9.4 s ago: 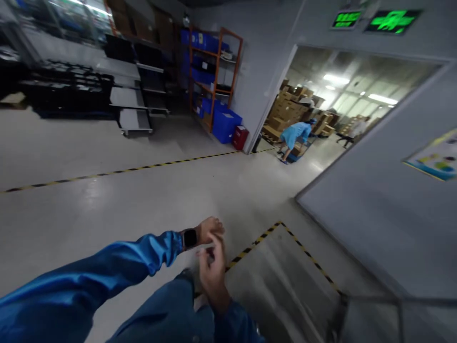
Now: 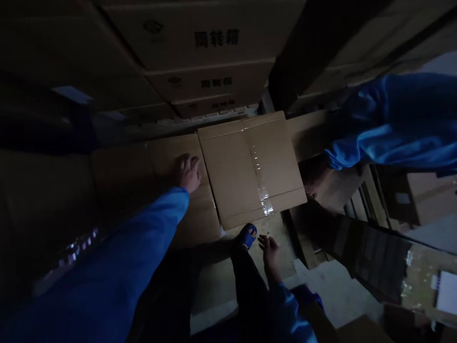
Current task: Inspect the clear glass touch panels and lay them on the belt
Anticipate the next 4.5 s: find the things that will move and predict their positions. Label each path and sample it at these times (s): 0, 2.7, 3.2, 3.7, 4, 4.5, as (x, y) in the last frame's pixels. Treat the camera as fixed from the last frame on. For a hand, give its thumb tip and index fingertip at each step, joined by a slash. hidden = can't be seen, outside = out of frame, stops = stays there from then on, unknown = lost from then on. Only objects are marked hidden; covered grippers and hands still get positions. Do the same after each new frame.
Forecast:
taped brown cardboard carton: (251, 170) (284, 262) (279, 255) (279, 253) (271, 250) (274, 259)
right hand: (263, 232)/(260, 236) (281, 326)/(276, 326) (280, 315)/(274, 315) (274, 318)/(272, 315) (283, 335)/(280, 333) (278, 220)/(276, 220)

